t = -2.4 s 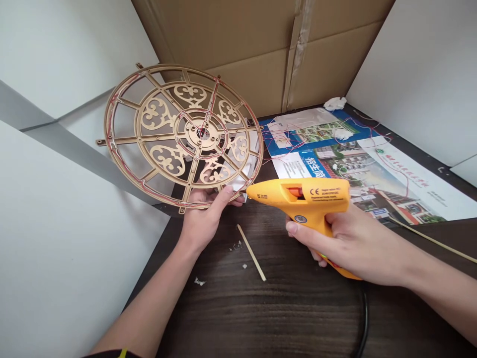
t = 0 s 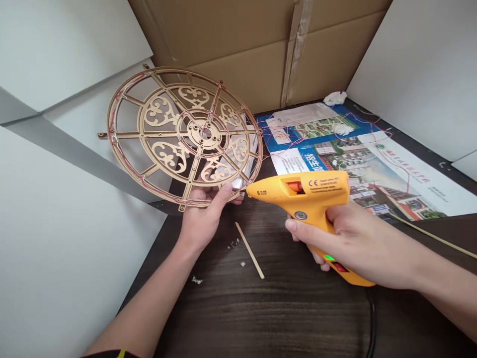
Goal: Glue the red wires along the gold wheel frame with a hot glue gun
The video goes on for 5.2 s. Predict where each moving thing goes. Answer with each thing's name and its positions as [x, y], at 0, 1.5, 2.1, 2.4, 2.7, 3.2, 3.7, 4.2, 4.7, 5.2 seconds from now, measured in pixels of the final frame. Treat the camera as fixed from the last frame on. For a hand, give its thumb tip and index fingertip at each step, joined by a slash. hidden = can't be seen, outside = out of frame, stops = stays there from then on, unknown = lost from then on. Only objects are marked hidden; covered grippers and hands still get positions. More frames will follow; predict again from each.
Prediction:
gold wheel frame with red wires: [200, 133] [199, 136] [200, 137] [195, 138] [190, 135] [186, 128] [186, 127] [182, 126] [168, 120] [171, 128]
yellow hot glue gun: [309, 204] [313, 199] [316, 196] [321, 188] [316, 186] [309, 188] [314, 189] [330, 183] [347, 191] [338, 204]
left hand: [234, 184]/[235, 184] [231, 186]/[236, 184] [230, 185]/[235, 185] [225, 184]/[232, 182] [221, 182]/[227, 185] [219, 182]/[228, 187] [219, 184]/[228, 191] [212, 178]/[221, 179] [222, 189]/[221, 174] [225, 197]/[223, 181]
right hand: [283, 230]/[294, 235] [291, 225]/[301, 233] [297, 217]/[297, 227] [311, 196]/[300, 212] [309, 194]/[301, 212] [303, 195]/[297, 212] [306, 198]/[298, 216] [333, 177]/[308, 207] [344, 181]/[341, 222] [337, 195]/[374, 213]

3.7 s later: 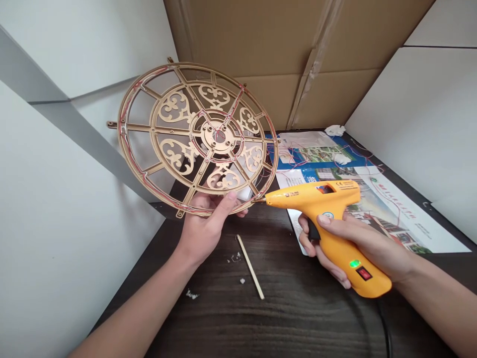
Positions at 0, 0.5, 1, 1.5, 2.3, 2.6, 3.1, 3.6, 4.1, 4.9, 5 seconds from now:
gold wheel frame with red wires: [215, 135] [212, 134] [201, 126] [203, 134] [223, 141] [225, 142] [232, 142] [232, 144] [234, 147] stops
yellow hot glue gun: [328, 210] [346, 206] [353, 216] [344, 228] [312, 211] stops
left hand: [238, 193]/[243, 201] [231, 186]/[238, 189] [241, 199]/[239, 184] [245, 206]/[242, 190] [251, 224]/[252, 214] [250, 223]/[254, 214] [255, 226]/[255, 217] [257, 228]/[254, 221] [261, 234]/[253, 225] [263, 233]/[256, 228] [262, 233]/[257, 227]
right hand: [317, 218]/[306, 234] [346, 201]/[318, 227] [350, 206]/[344, 246] [342, 219]/[375, 241] [283, 226]/[274, 217] [285, 227]/[277, 219] [284, 231]/[280, 222] [281, 233]/[284, 226] [284, 235]/[281, 229] stops

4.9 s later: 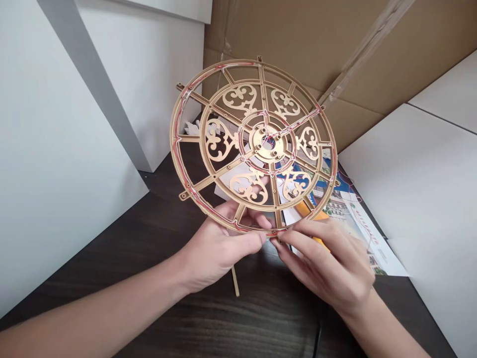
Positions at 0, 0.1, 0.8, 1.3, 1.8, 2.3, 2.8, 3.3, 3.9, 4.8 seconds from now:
gold wheel frame with red wires: [266, 142] [266, 144] [276, 145] [284, 156] [288, 164] [278, 162] [276, 169] [273, 174] [288, 176] [281, 172]
left hand: [275, 236]/[265, 229] [275, 236]/[265, 228] [265, 243]/[279, 220] [265, 243]/[286, 222] [264, 248]/[293, 225] [264, 244]/[284, 214] [269, 246]/[282, 220] [270, 246]/[272, 226] [268, 253]/[284, 227] [266, 247]/[265, 228]
right hand: [281, 240]/[284, 235] [282, 240]/[283, 233] [281, 243]/[278, 234] [278, 245]/[275, 238] [272, 246]/[273, 243] [276, 246]/[272, 238] [279, 246]/[279, 243] [281, 251]/[280, 249] [280, 261]/[277, 260] [265, 254]/[266, 246]

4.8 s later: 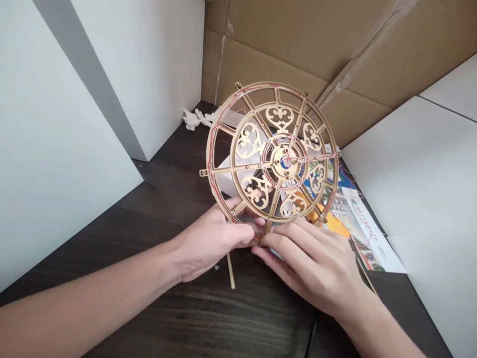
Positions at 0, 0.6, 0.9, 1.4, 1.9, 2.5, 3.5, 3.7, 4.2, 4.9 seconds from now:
gold wheel frame with red wires: [282, 162] [280, 159] [288, 160] [295, 163] [303, 162] [314, 160] [316, 160] [310, 159] [307, 163] [316, 164]
left hand: [264, 240]/[263, 220] [257, 232]/[271, 191] [260, 234]/[281, 198] [262, 238]/[276, 212] [263, 240]/[275, 211] [273, 244]/[292, 206] [261, 230]/[273, 200] [261, 231]/[273, 201] [266, 233]/[272, 203] [265, 231]/[279, 205]
right hand: [262, 247]/[263, 239] [265, 248]/[266, 240] [266, 245]/[261, 238] [267, 245]/[266, 243] [267, 241]/[271, 247] [272, 232]/[273, 235] [265, 230]/[264, 229] [267, 230]/[267, 230] [267, 230]/[266, 230] [265, 231]/[271, 239]

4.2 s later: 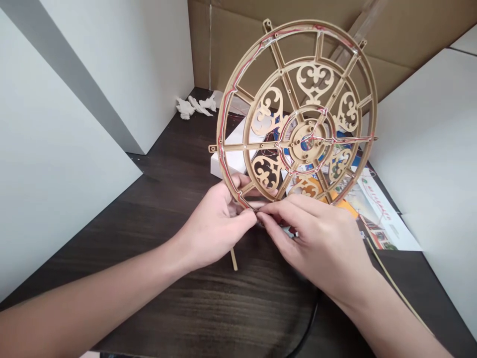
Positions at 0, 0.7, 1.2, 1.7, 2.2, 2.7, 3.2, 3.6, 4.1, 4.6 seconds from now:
gold wheel frame with red wires: [306, 139] [316, 139] [305, 144] [315, 142] [302, 146] [290, 146] [302, 143] [301, 144] [281, 126] [278, 119]
left hand: [264, 216]/[270, 186] [263, 215]/[277, 188] [263, 215]/[271, 185] [259, 213]/[273, 186] [263, 216]/[265, 189] [266, 208]/[266, 183] [257, 205]/[263, 186] [257, 209]/[258, 191] [255, 194]/[260, 171] [258, 200]/[251, 174]
right hand: [266, 213]/[265, 214] [264, 215]/[270, 222] [265, 216]/[262, 214] [263, 214]/[264, 215] [264, 214]/[262, 213] [269, 217]/[262, 212] [264, 213]/[261, 211] [259, 213]/[267, 216] [270, 213]/[263, 207] [261, 213]/[261, 206]

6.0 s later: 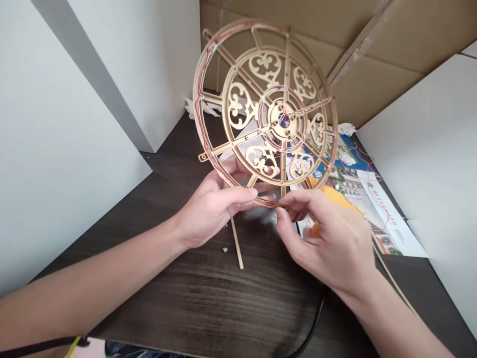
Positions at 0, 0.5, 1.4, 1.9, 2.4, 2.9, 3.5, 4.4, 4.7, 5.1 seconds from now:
gold wheel frame with red wires: [280, 119] [278, 122] [280, 135] [270, 111] [253, 94] [237, 70] [247, 88] [262, 92] [259, 99] [262, 95]
yellow hot glue gun: [333, 199] [333, 199] [333, 199] [333, 199] [328, 208] [384, 165] [373, 158] [388, 191] [374, 215] [345, 227]
left hand: [263, 191]/[269, 144] [265, 191]/[270, 160] [269, 195]/[269, 172] [262, 185]/[252, 136] [261, 176]/[246, 126] [257, 164]/[241, 113] [260, 167]/[251, 139] [255, 167]/[254, 144] [247, 159]/[251, 150] [248, 158]/[251, 140]
right hand: [280, 211]/[282, 203] [284, 210]/[284, 199] [286, 211]/[284, 204] [353, 187]/[368, 210] [307, 214]/[340, 239] [374, 178]/[355, 192] [358, 181]/[338, 175] [362, 220]/[328, 197] [336, 236]/[315, 220] [310, 243]/[294, 233]

